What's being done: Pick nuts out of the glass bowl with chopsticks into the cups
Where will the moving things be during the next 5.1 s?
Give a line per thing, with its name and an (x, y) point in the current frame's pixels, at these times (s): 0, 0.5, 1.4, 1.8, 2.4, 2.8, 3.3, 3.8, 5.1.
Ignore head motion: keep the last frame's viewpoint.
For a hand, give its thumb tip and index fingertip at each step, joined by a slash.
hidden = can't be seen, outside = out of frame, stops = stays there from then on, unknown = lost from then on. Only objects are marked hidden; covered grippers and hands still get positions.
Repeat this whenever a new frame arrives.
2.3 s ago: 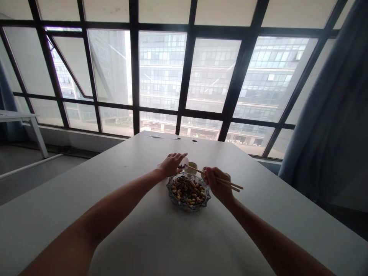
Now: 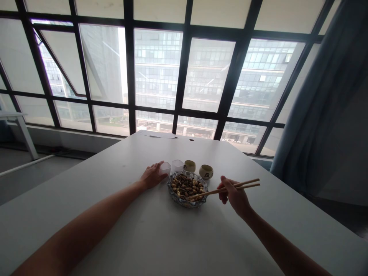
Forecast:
pair of wooden chopsticks: (224, 189) (215, 191) (216, 194) (224, 188) (217, 200) (215, 201) (226, 188) (228, 187) (229, 185)
right hand: (220, 176)/(218, 191) (211, 182)/(209, 191) (208, 186)/(209, 197) (216, 180)/(214, 190) (205, 195)/(206, 200) (203, 197)/(204, 201) (218, 179)/(216, 188) (221, 177)/(218, 185) (227, 174)/(222, 182)

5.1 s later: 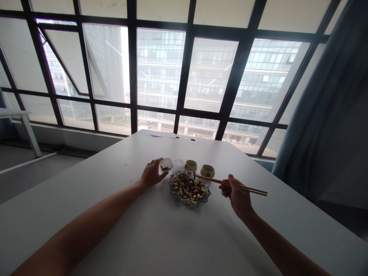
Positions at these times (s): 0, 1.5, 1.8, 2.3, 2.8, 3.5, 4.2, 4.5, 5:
pair of wooden chopsticks: (231, 185) (195, 171) (224, 186) (214, 194) (219, 193) (218, 194) (228, 193) (220, 196) (219, 195)
right hand: (229, 174)/(223, 182) (189, 164)/(190, 173) (213, 178)/(213, 185) (203, 186)/(206, 196) (216, 179)/(214, 193) (208, 185)/(210, 198) (217, 182)/(217, 194) (210, 186)/(212, 199) (210, 185)/(212, 198)

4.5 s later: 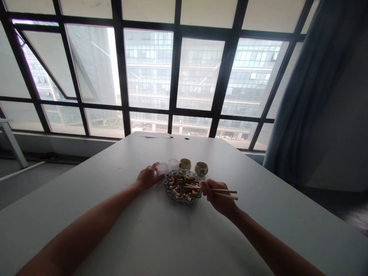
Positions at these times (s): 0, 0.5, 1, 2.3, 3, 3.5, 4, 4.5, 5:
pair of wooden chopsticks: (211, 191) (211, 190) (216, 181) (211, 197) (206, 203) (212, 196) (214, 193) (217, 186) (219, 183)
right hand: (201, 182)/(204, 194) (202, 181)/(204, 194) (214, 169)/(211, 181) (200, 190)/(205, 199) (195, 197)/(199, 202) (203, 189)/(207, 198) (206, 186)/(213, 195) (211, 176)/(209, 186) (217, 172)/(216, 181)

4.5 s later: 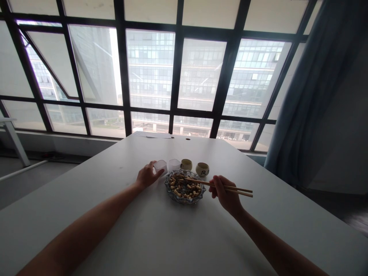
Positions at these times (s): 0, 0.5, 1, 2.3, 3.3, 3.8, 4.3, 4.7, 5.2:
pair of wooden chopsticks: (219, 186) (220, 184) (217, 184) (214, 183) (212, 187) (212, 190) (211, 192) (210, 192) (213, 191)
left hand: (163, 169)/(156, 162) (162, 170)/(155, 162) (162, 170)/(156, 160) (176, 165)/(184, 153) (176, 168)/(181, 155) stops
right hand: (213, 177)/(211, 187) (219, 173)/(217, 182) (217, 176)/(218, 184) (214, 175)/(214, 186) (204, 179)/(207, 188) (201, 184)/(206, 194) (200, 186)/(204, 194) (199, 187)/(203, 195) (201, 185)/(206, 193)

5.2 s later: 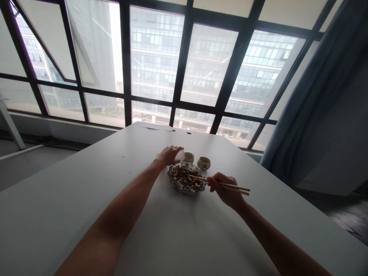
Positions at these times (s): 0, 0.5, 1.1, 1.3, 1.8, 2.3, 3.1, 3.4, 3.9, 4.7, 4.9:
pair of wooden chopsticks: (219, 184) (219, 178) (199, 166) (210, 167) (213, 158) (207, 153) (207, 159) (207, 158) (211, 156) (211, 159) (209, 161)
left hand: (179, 160)/(184, 149) (179, 161)/(183, 148) (182, 160)/(184, 148) (180, 161)/(181, 149) (173, 151)/(169, 144) (157, 153)/(151, 149) (167, 166)/(160, 153) (167, 166)/(161, 153) (168, 167)/(162, 156) stops
right hand: (208, 178)/(211, 186) (209, 171)/(210, 177) (191, 161)/(195, 167) (200, 160)/(203, 169) (199, 160)/(206, 170) (197, 148)/(204, 157) (198, 155)/(203, 163) (197, 153)/(202, 161) (201, 151)/(206, 161) (199, 157)/(207, 165) (197, 159)/(206, 166)

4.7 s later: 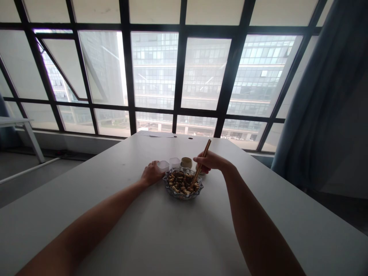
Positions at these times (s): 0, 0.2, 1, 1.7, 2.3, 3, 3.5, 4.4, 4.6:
pair of wooden chopsticks: (202, 162) (200, 164) (198, 163) (198, 160) (196, 161) (196, 162) (199, 161) (209, 154) (223, 148)
small dark nut: hidden hidden hidden hidden hidden hidden hidden (187, 173) (193, 162)
right hand: (190, 161)/(198, 168) (188, 163)/(198, 170) (185, 164)/(195, 171) (189, 158)/(195, 164) (185, 161)/(193, 165) (185, 163)/(194, 167) (188, 159)/(196, 166) (199, 147)/(205, 156) (216, 138)/(218, 149)

